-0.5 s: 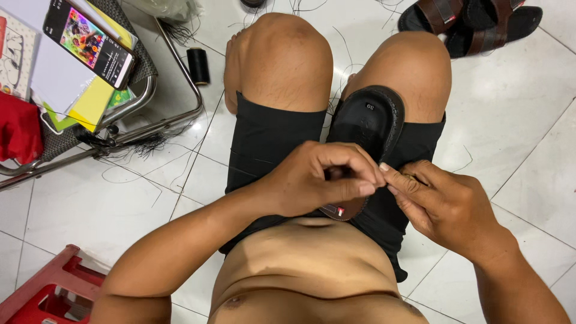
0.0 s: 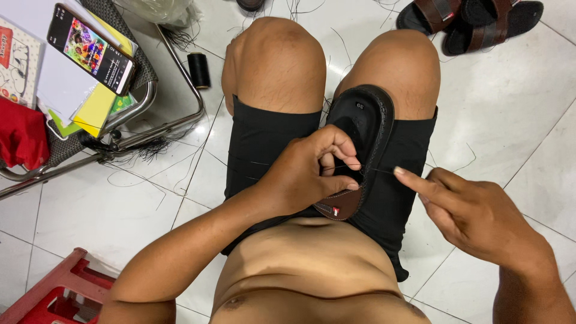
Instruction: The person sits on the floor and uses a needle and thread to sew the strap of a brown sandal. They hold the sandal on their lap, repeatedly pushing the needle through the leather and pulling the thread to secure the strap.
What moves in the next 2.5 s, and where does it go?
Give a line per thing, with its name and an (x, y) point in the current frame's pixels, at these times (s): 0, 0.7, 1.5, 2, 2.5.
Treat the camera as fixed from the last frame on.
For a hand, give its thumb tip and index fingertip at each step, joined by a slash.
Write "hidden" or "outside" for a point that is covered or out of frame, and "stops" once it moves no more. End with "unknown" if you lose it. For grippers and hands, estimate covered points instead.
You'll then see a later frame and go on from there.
black sandal with brown strap: (358, 150) (357, 153) (350, 148) (353, 154) (349, 158)
sewing awl: hidden (418, 209) (405, 195) hidden hidden
black sewing thread: (378, 171) hidden hidden hidden (426, 147)
left hand: (357, 184)/(351, 157) (349, 184)/(352, 175) (360, 200)/(357, 195) (358, 177)/(356, 166) (290, 150)/(281, 113)
right hand: (426, 198)/(398, 170) (393, 220)/(406, 208) (372, 188)/(378, 189) unknown

